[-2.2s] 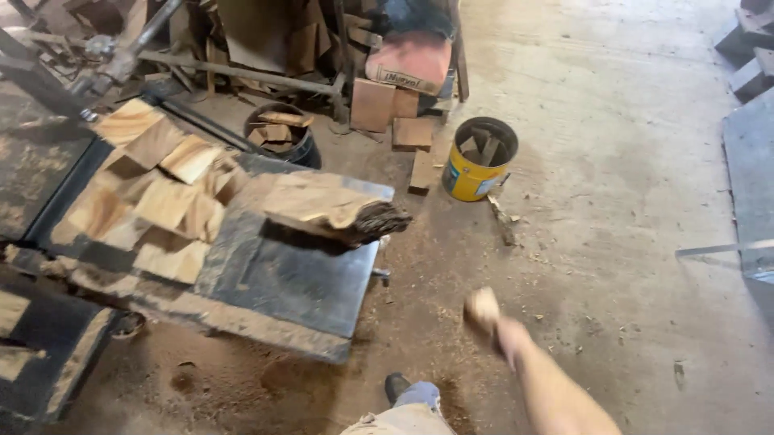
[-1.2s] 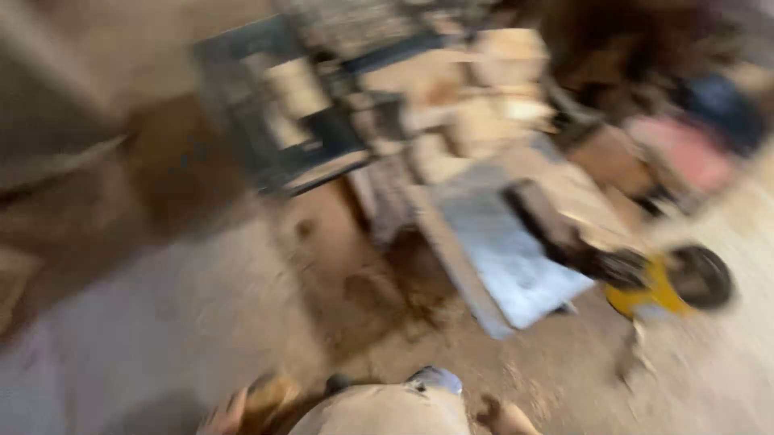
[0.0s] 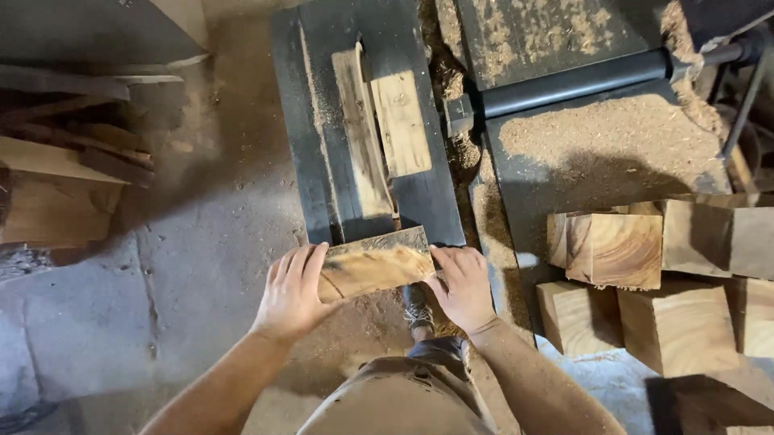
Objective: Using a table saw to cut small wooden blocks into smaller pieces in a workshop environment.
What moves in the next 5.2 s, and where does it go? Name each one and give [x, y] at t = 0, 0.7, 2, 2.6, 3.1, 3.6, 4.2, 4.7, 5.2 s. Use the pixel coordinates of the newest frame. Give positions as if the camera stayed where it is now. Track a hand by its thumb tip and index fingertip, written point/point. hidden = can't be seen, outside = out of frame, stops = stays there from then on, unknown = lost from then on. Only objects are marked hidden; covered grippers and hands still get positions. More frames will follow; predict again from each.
wooden block with dark streak: [373, 265] [387, 234] [362, 253] [356, 240] [351, 233] [349, 229] [343, 220] [341, 203] [322, 183]
left hand: [344, 306]/[326, 245] [352, 271]/[339, 211] [337, 279]/[322, 232] [331, 267]/[314, 220] [315, 249]/[308, 217] [307, 236]/[304, 213] [307, 229]/[301, 206] [309, 208]/[302, 185] [297, 183]/[294, 160]
right hand: [423, 278]/[430, 247] [433, 250]/[443, 225] [406, 282]/[416, 222] [399, 263]/[406, 204] [398, 254]/[403, 195] [393, 245]/[400, 188] [388, 240]/[394, 183] [385, 225]/[390, 167] [375, 191]/[382, 132]

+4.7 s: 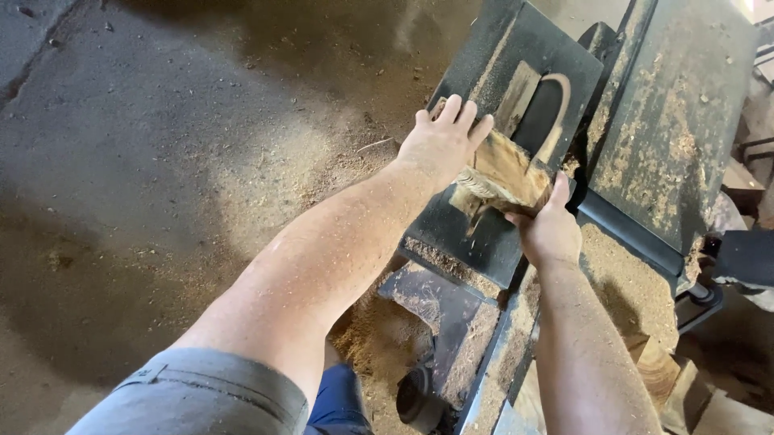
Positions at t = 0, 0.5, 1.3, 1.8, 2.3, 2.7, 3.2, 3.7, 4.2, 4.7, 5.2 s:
wooden block with dark streak: [495, 167] [505, 136] [455, 167] [461, 176] [467, 180] [439, 226] [485, 253] [498, 239] [509, 237] [502, 238] [492, 234]
cut wooden block with bark edge: hidden [549, 161] [525, 293] outside [605, 424] [616, 434] stops
left hand: [468, 145]/[487, 121] [482, 115]/[503, 97] [410, 172]/[453, 131] [414, 183]/[467, 131] [425, 186]/[464, 132] [395, 252]/[439, 189] [463, 279]/[472, 199] [480, 263]/[488, 193] [493, 269]/[508, 197] [464, 265]/[494, 196] [439, 242]/[475, 197]
right hand: [507, 215]/[561, 176] [525, 183]/[577, 145] [506, 309]/[584, 284] outside outside [506, 394]/[564, 381] [490, 293]/[517, 270] [498, 277]/[517, 262] [504, 272]/[522, 259] [504, 280]/[552, 239] [500, 273]/[551, 234]

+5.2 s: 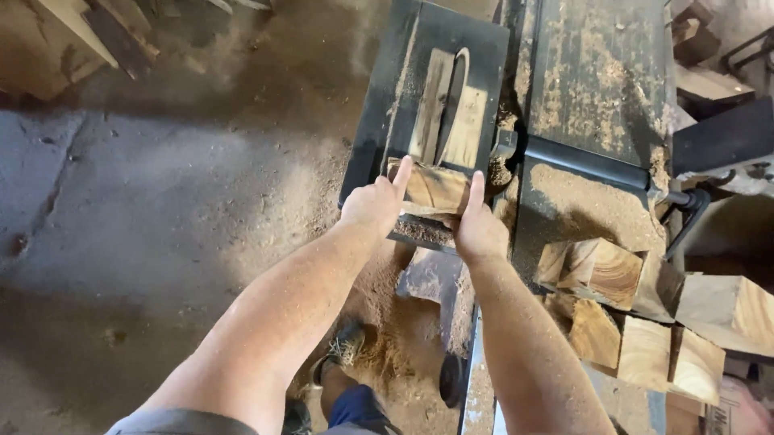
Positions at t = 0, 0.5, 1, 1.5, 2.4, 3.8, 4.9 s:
wooden block with dark streak: [432, 188] [433, 183] [433, 171] [434, 164] [436, 154] [439, 138] [430, 111]
left hand: [388, 205]/[407, 163] [387, 194]/[409, 155] [388, 180]/[411, 141] [387, 174]/[411, 133] [391, 162]/[414, 123] [403, 144]/[420, 108] [412, 125]/[419, 89]
right hand: [452, 219]/[482, 175] [450, 216]/[483, 168] [448, 206]/[482, 159] [448, 199]/[480, 151] [446, 189]/[479, 141] [450, 169]/[484, 122] [460, 139]/[484, 98]

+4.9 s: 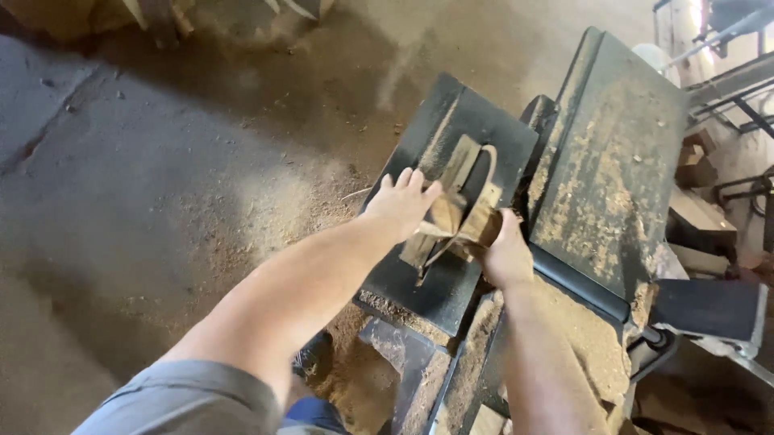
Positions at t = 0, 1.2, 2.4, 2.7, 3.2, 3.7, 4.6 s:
wooden block with dark streak: [443, 213] [387, 273] [411, 319] [401, 313] [437, 301] [438, 295] [431, 304]
cut pale wooden cube: [481, 226] [421, 349] outside stops
left hand: [422, 220]/[438, 189] [354, 295]/[388, 243] [387, 349]/[410, 291] [375, 330]/[382, 290] [418, 319]/[419, 289] [420, 313]/[418, 285] [406, 318]/[417, 282]
right hand: [464, 247]/[497, 213] [414, 363]/[464, 360] [398, 372]/[429, 342] [402, 349]/[426, 325] [441, 332]/[459, 314] [439, 324]/[463, 309] [440, 340]/[467, 295]

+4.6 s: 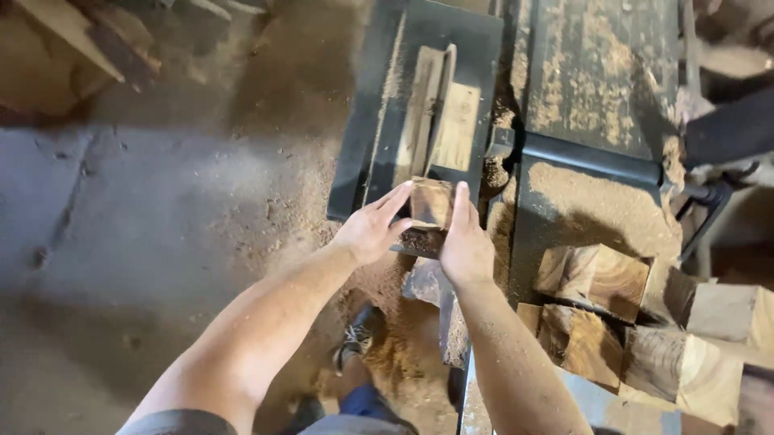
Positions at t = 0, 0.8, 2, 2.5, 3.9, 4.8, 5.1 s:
wooden block with dark streak: [431, 203] [429, 195] [431, 181] [433, 175] [434, 165] stops
left hand: [410, 223]/[410, 186] [402, 209]/[408, 178] [384, 203]/[408, 167] [386, 201]/[408, 162] [388, 191]/[410, 151] [389, 185]/[410, 145] [389, 183]/[411, 143]
right hand: [452, 236]/[465, 182] [432, 227]/[460, 175] [431, 209]/[463, 159] [431, 206]/[465, 154] [431, 193]/[465, 143] [431, 188]/[463, 136] [433, 188]/[464, 136]

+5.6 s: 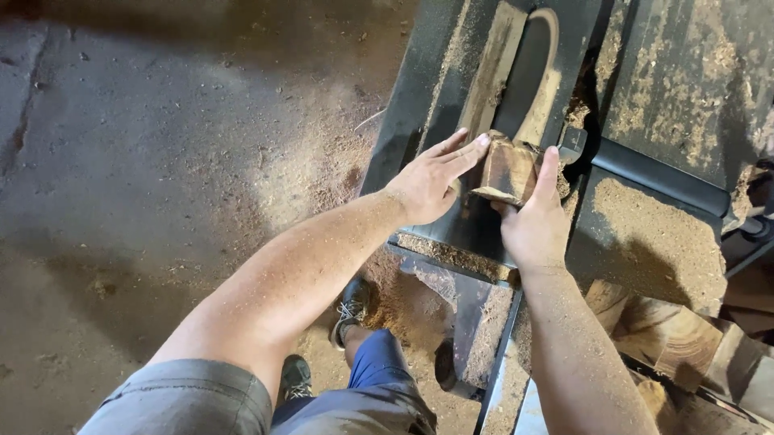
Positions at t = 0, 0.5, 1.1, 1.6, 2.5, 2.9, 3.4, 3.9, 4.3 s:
wooden block with dark streak: [508, 170] [507, 168] [509, 164] [511, 157] [527, 155] [539, 160] [544, 146] [507, 224] [420, 394]
left hand: [445, 184]/[484, 145] [443, 181]/[483, 144] [446, 179]/[483, 137] [454, 175]/[484, 132] [373, 231]/[377, 183] [324, 339]/[330, 304] [254, 408]/[267, 365] [187, 385]/[202, 364] [228, 400]/[282, 332]
right hand: [495, 203]/[554, 149] [495, 200]/[555, 146] [496, 196]/[556, 142] [497, 191]/[559, 136] [504, 190]/[567, 130] [520, 194]/[580, 132] [547, 183]/[585, 113] [496, 256]/[552, 203] outside/[474, 394]

